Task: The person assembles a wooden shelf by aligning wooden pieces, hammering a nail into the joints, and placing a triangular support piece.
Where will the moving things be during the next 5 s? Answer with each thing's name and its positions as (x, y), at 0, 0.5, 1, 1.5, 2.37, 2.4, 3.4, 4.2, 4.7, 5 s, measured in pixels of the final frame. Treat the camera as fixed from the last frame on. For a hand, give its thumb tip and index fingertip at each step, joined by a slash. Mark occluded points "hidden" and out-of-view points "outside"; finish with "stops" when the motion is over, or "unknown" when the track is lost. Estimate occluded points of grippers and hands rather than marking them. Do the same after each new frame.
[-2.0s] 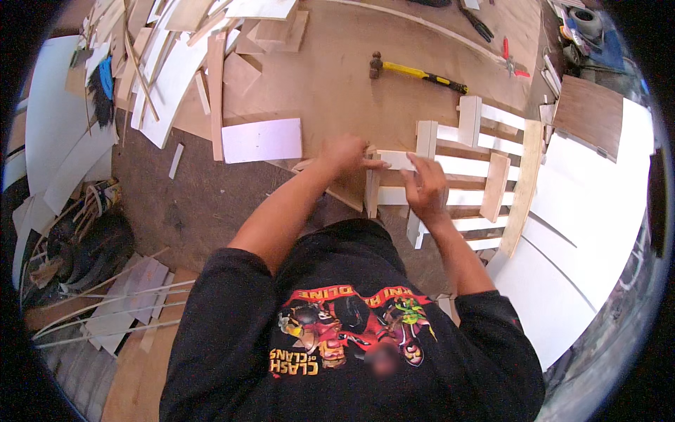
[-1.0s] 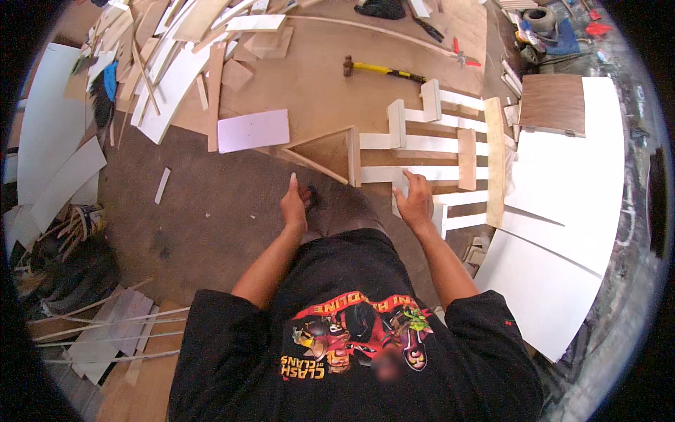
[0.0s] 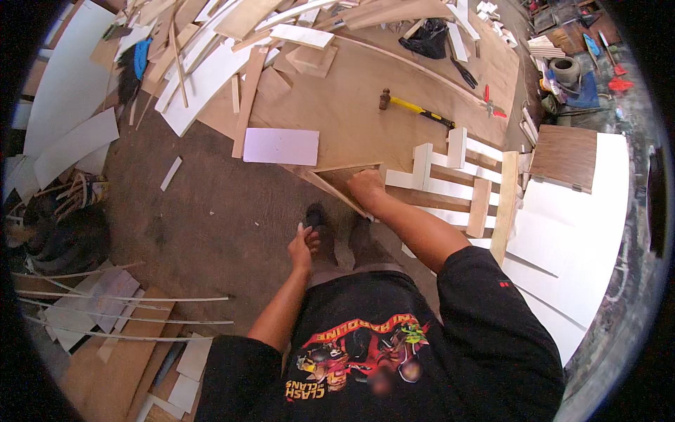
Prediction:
triangular wooden support piece: (344, 184) (344, 184) (344, 184) (344, 184) (336, 204) (336, 204) (336, 206) stops
left hand: (302, 224)/(313, 228) (285, 228)/(299, 232) (281, 224)/(295, 229) (333, 192)/(324, 175) (367, 177)/(366, 175) (367, 177)/(366, 175) (370, 185)/(363, 180) stops
right hand: (355, 187)/(357, 188) (357, 189)/(359, 188) (356, 186)/(357, 185) (407, 172)/(408, 171) (385, 158)/(385, 162) (385, 157)/(384, 161) (371, 173)/(372, 174) stops

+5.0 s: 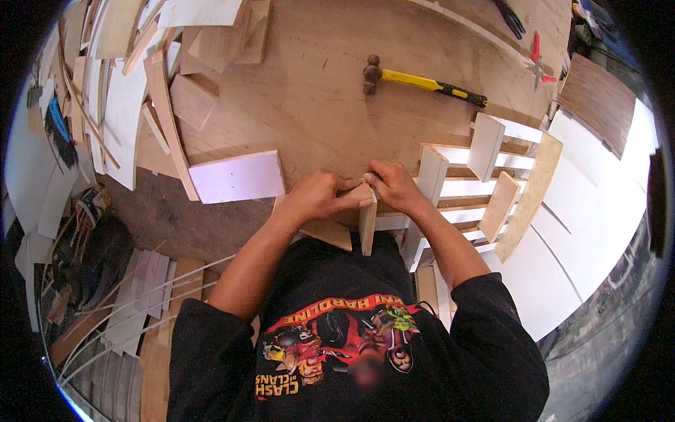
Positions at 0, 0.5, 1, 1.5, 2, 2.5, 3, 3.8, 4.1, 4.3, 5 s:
yellow-handled hammer: (422, 83) (422, 83) (422, 83) (422, 83) (423, 83) (428, 81) (423, 159) (410, 168) (417, 158) (415, 165) (411, 170)
right hand: (367, 176)/(370, 173) (366, 179)/(369, 175) (368, 178)/(372, 176) (371, 168)/(373, 169) (423, 91)/(431, 68) (431, 91)/(435, 78) (432, 172)/(429, 152) (424, 180)/(410, 157) (429, 170)/(415, 144) (426, 176)/(413, 151) (423, 179)/(412, 155)

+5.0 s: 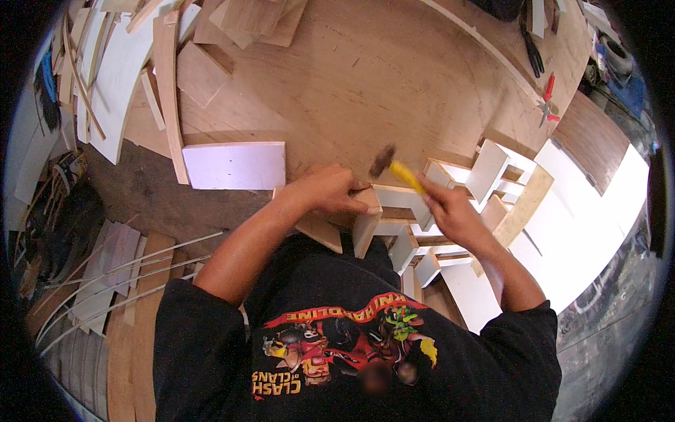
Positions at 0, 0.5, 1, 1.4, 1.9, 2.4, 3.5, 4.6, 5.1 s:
left hand: (371, 214)/(358, 190) (370, 217)/(353, 195) (369, 216)/(350, 194) (369, 216)/(350, 195) (367, 218)/(355, 195) (367, 219)/(341, 200) (369, 218)/(346, 200) (362, 217)/(350, 195) (366, 218)/(350, 196)
right hand: (426, 194)/(418, 169) (432, 193)/(422, 173) (432, 184)/(424, 160) (432, 193)/(426, 168) (430, 191)/(423, 165) (423, 207)/(415, 184) stops

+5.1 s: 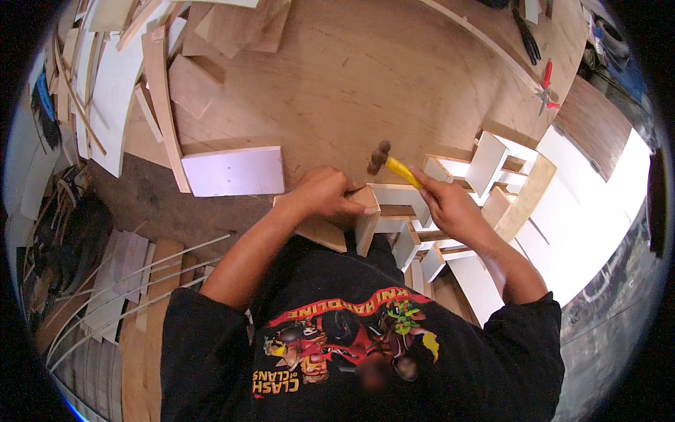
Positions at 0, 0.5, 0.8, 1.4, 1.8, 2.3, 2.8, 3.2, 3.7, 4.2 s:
yellow-handled hammer: (415, 181) (413, 183) (412, 185) (437, 98) stops
white slatted wooden shelf: (443, 230) (443, 230) (443, 230) (443, 230) (443, 230) (454, 235) (460, 219) (455, 210) (466, 197) (467, 201)
triangular wooden support piece: (324, 218) (325, 218) (326, 216) (326, 206) (316, 201) (319, 194) (302, 189) (296, 181) (319, 189) (312, 191)
left hand: (366, 216)/(351, 194) (370, 212)/(346, 193) (369, 215)/(345, 196) (350, 186)/(333, 180) (242, 189)/(242, 167) (300, 212)/(320, 191) (290, 219)/(297, 200) (301, 214)/(306, 191) (325, 223)/(330, 200) (411, 219)/(398, 204)
right hand: (423, 198)/(413, 176) (425, 187)/(416, 166) (423, 198)/(415, 179) (437, 102)/(442, 94) (443, 120)/(455, 107) (471, 194)/(488, 187) (471, 212)/(493, 205) (474, 206)/(480, 204) (489, 191)/(496, 187) (486, 183)/(509, 159)

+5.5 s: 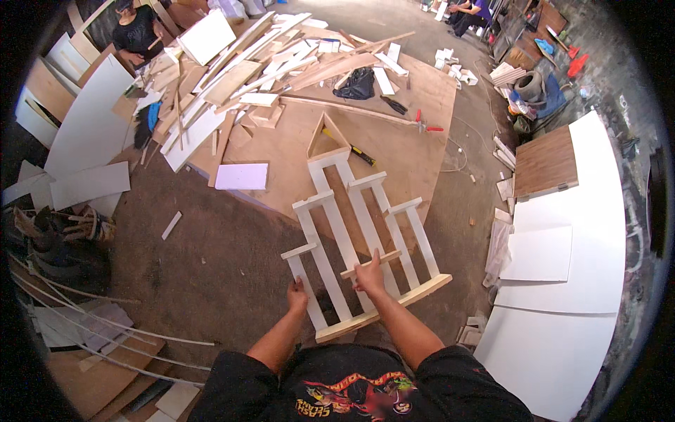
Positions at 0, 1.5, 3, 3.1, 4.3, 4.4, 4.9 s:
white slatted wooden shelf: (356, 245) (361, 247) (358, 215) (358, 215) (357, 222) stops
triangular wooden support piece: (327, 135) (427, 155) (446, 170) (446, 170) (440, 177) stops
left hand: (298, 277)/(303, 283) (298, 226)/(287, 225) (420, 197)/(405, 186) (422, 193)/(405, 183) (404, 172)/(399, 178) stops
right hand: (359, 265)/(380, 247) (410, 261)/(410, 262) (464, 188)/(466, 183) (466, 181)/(468, 177) (436, 178)/(427, 176) (436, 175)/(427, 175) (431, 178)/(423, 177)

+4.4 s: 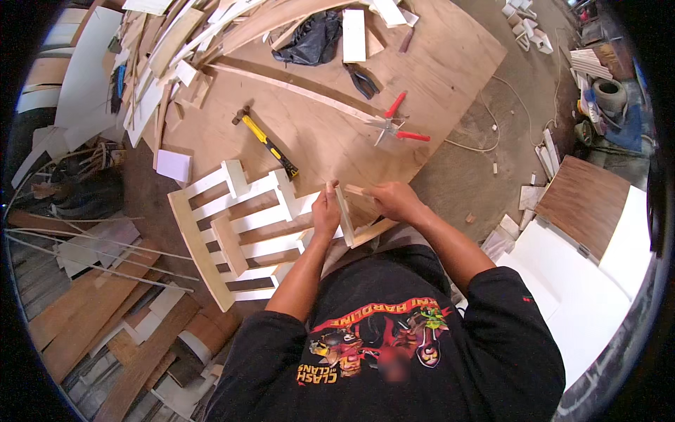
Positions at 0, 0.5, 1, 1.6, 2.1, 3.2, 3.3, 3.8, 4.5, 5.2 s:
left hand: (330, 185)/(334, 182) (330, 188)/(337, 184) (330, 190)/(340, 181) (332, 197)/(343, 188) (334, 195)/(344, 187) (339, 194)/(347, 191) (339, 194)/(347, 192) (336, 195)/(345, 192) stops
right hand: (378, 199)/(366, 194) (369, 201)/(359, 194) (368, 201)/(359, 193) (368, 210)/(360, 199) (370, 206)/(360, 197) (372, 208)/(362, 199) (371, 208)/(362, 199) (418, 191)/(412, 188) (407, 188)/(392, 179) (399, 192)/(388, 187)

